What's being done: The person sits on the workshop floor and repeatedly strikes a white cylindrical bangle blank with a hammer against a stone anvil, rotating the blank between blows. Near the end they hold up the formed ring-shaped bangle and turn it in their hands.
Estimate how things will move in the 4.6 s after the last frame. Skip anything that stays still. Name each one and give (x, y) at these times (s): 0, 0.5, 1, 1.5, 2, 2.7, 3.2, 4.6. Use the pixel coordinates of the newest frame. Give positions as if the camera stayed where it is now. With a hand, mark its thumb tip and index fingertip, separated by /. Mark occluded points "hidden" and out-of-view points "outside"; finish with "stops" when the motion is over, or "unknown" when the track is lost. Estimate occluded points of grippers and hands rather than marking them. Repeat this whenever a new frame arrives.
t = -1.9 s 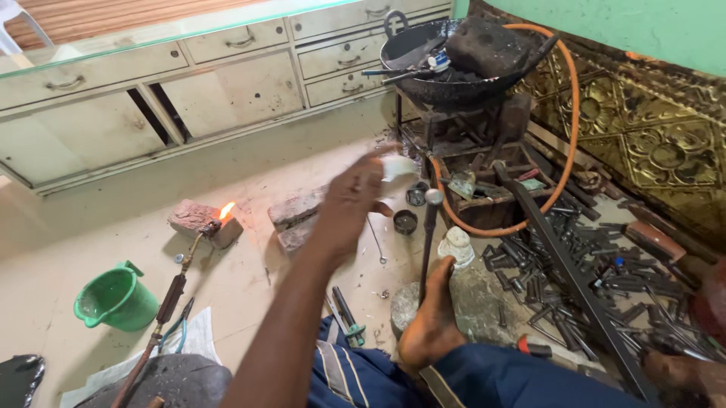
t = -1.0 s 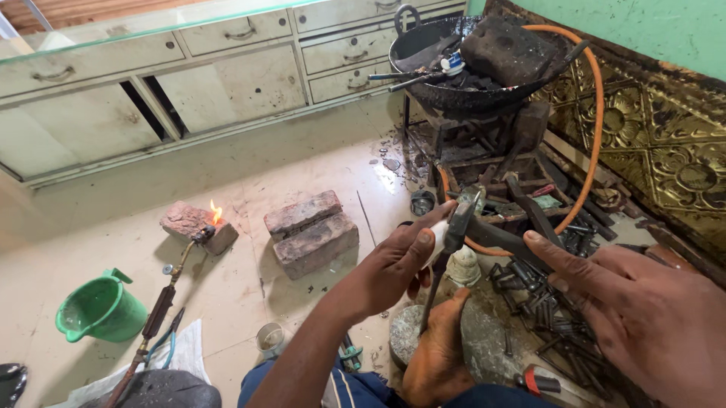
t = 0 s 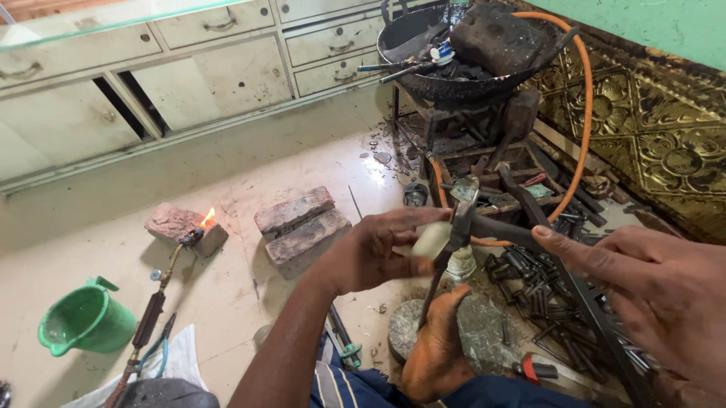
steel hammer with dark handle: (501, 231) (501, 238) (499, 237) (501, 227) (517, 217) (523, 211) (507, 233) (516, 218)
left hand: (433, 265)/(452, 214) (434, 281)/(455, 217) (437, 277)/(454, 215) (439, 273)/(457, 216) (441, 271)/(457, 216) (444, 267)/(458, 214) (436, 273)/(459, 210) (437, 270)/(460, 209)
right hand: (604, 280)/(548, 237) (601, 290)/(546, 238) (600, 288)/(546, 236) (593, 273)/(547, 226) (599, 282)/(561, 236) (613, 289)/(572, 257) (608, 291)/(554, 243) (625, 276)/(574, 236)

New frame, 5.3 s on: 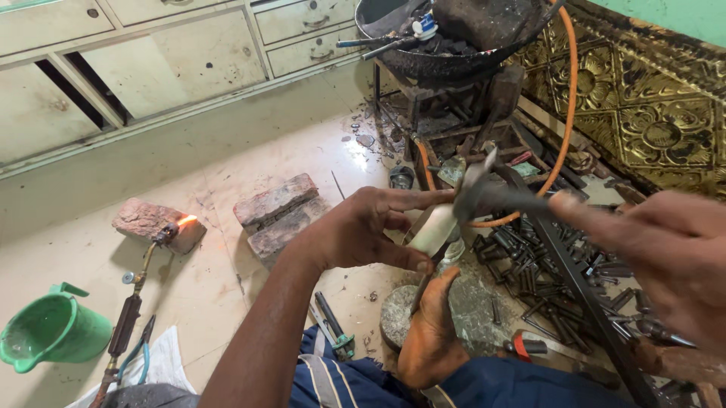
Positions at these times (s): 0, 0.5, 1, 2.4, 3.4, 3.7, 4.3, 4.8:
steel hammer with dark handle: (510, 199) (508, 202) (511, 203) (516, 200) (505, 211) (521, 196) (502, 217) (535, 184)
left hand: (425, 266)/(456, 194) (430, 265)/(458, 194) (433, 261)/(457, 196) (439, 243)/(452, 196) (435, 267)/(450, 196) (440, 264)/(452, 190) (431, 263)/(451, 187) (433, 264)/(441, 198)
right hand: (613, 265)/(564, 219) (624, 252)/(569, 210) (620, 264)/(574, 220) (603, 268)/(551, 222) (600, 270)/(546, 229) (622, 257)/(572, 218) (617, 268)/(554, 220) (608, 271)/(573, 229)

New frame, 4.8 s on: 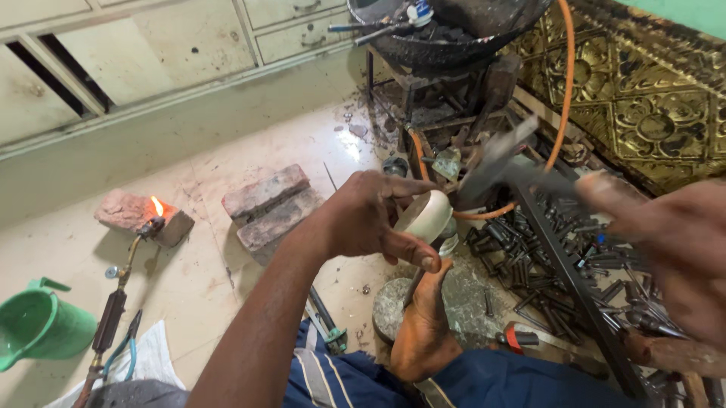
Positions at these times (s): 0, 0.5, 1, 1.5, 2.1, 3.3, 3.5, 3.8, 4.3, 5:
steel hammer with dark handle: (534, 178) (527, 185) (501, 212) (524, 188) (520, 193) (507, 208) (506, 207) (517, 195) (568, 161) (528, 186)
left hand: (432, 259)/(440, 192) (438, 252)/(432, 196) (424, 259)/(456, 177) (422, 266)/(452, 179) (431, 256)/(452, 183) (426, 252)/(449, 180) (424, 270)/(459, 183) (426, 269)/(457, 190) (432, 270)/(454, 187) (432, 267)/(443, 186)
right hand: (605, 266)/(571, 224) (622, 255)/(577, 204) (615, 277)/(549, 218) (617, 256)/(568, 210) (610, 247)/(570, 211) (608, 263)/(561, 215) (605, 262)/(558, 211) (621, 260)/(576, 211) (616, 258)/(570, 223) (610, 249)/(575, 219)

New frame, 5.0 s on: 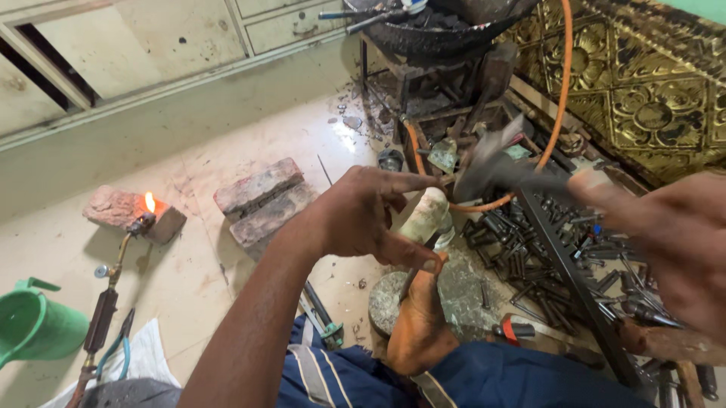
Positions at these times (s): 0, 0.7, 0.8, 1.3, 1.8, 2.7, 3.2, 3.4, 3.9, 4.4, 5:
steel hammer with dark handle: (526, 179) (502, 210) (501, 209) (521, 183) (508, 191) (505, 205) (503, 203) (502, 203) (526, 183) (542, 170) (500, 203)
left hand: (429, 263)/(440, 181) (434, 255)/(435, 182) (434, 255)/(451, 176) (428, 266)/(455, 183) (435, 264)/(447, 186) (437, 260)/(455, 168) (442, 267)/(453, 173) (423, 271)/(453, 174) (407, 259)/(439, 181) (407, 261)/(442, 180) (412, 254)/(447, 180)
right hand: (609, 243)/(574, 213) (612, 268)/(562, 216) (605, 269)/(556, 219) (611, 245)/(571, 206) (614, 254)/(567, 210) (611, 266)/(560, 210) (595, 268)/(552, 213) (596, 271)/(547, 215) (620, 233)/(576, 193) (617, 252)/(586, 213) (597, 248)/(551, 209)

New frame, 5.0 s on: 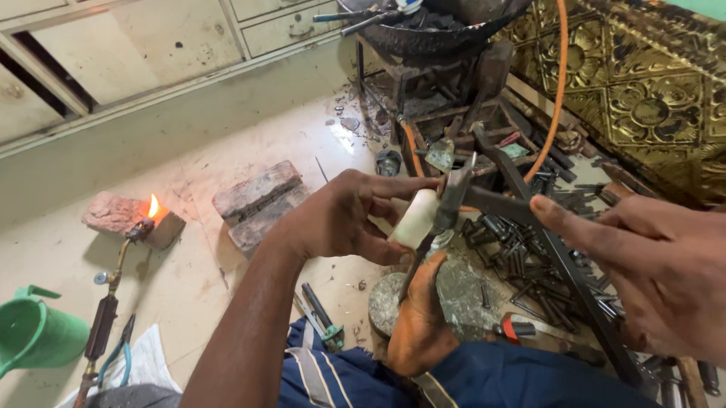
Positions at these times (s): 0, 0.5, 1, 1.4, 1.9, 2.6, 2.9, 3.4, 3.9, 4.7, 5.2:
white ring-shaped bangle blank: (415, 220) (417, 218) (420, 214) (426, 215) stops
steel hammer with dark handle: (495, 204) (495, 207) (497, 207) (532, 187) (527, 193) (500, 211) (506, 201) (508, 201) (512, 200) (549, 177) (511, 209)
left hand: (406, 257)/(440, 183) (409, 253)/(442, 183) (412, 250)/(442, 183) (416, 247)/(440, 185) (424, 243)/(440, 195) (422, 244)/(445, 176) (412, 257)/(446, 177) (417, 253)/(451, 176) (420, 248)/(450, 183) (425, 243)/(444, 183) (426, 239)/(452, 171)
right hand: (592, 249)/(545, 210) (615, 256)/(576, 213) (598, 264)/(567, 223) (609, 256)/(564, 213) (611, 260)/(577, 219) (612, 280)/(554, 217) (604, 262)/(558, 214) (608, 253)/(566, 212) (616, 252)/(586, 222) (607, 268)/(566, 227) (613, 292)/(564, 219)

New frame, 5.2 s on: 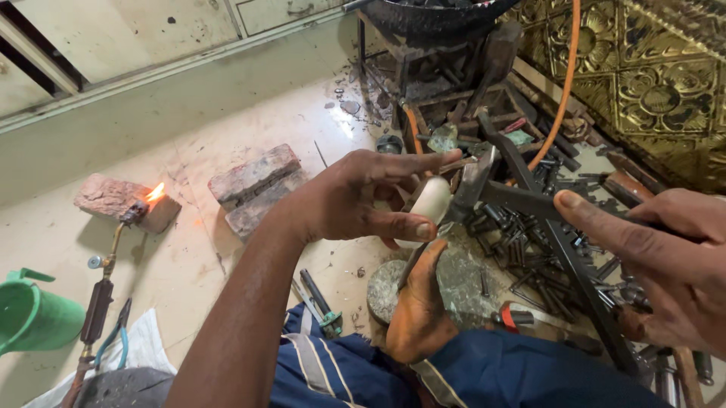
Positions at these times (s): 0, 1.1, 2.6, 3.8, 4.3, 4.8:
steel hammer with dark handle: (515, 198) (548, 172) (516, 203) (535, 182) (548, 179) (525, 195)
left hand: (428, 230)/(458, 158) (426, 237)/(460, 165) (425, 243)/(461, 167) (430, 235)/(456, 174) (434, 227)/(448, 176) (416, 240)/(454, 168)
right hand: (616, 285)/(570, 211) (608, 264)/(568, 219) (606, 287)/(571, 239) (623, 249)/(593, 216) (608, 266)/(571, 220) (614, 258)/(583, 212)

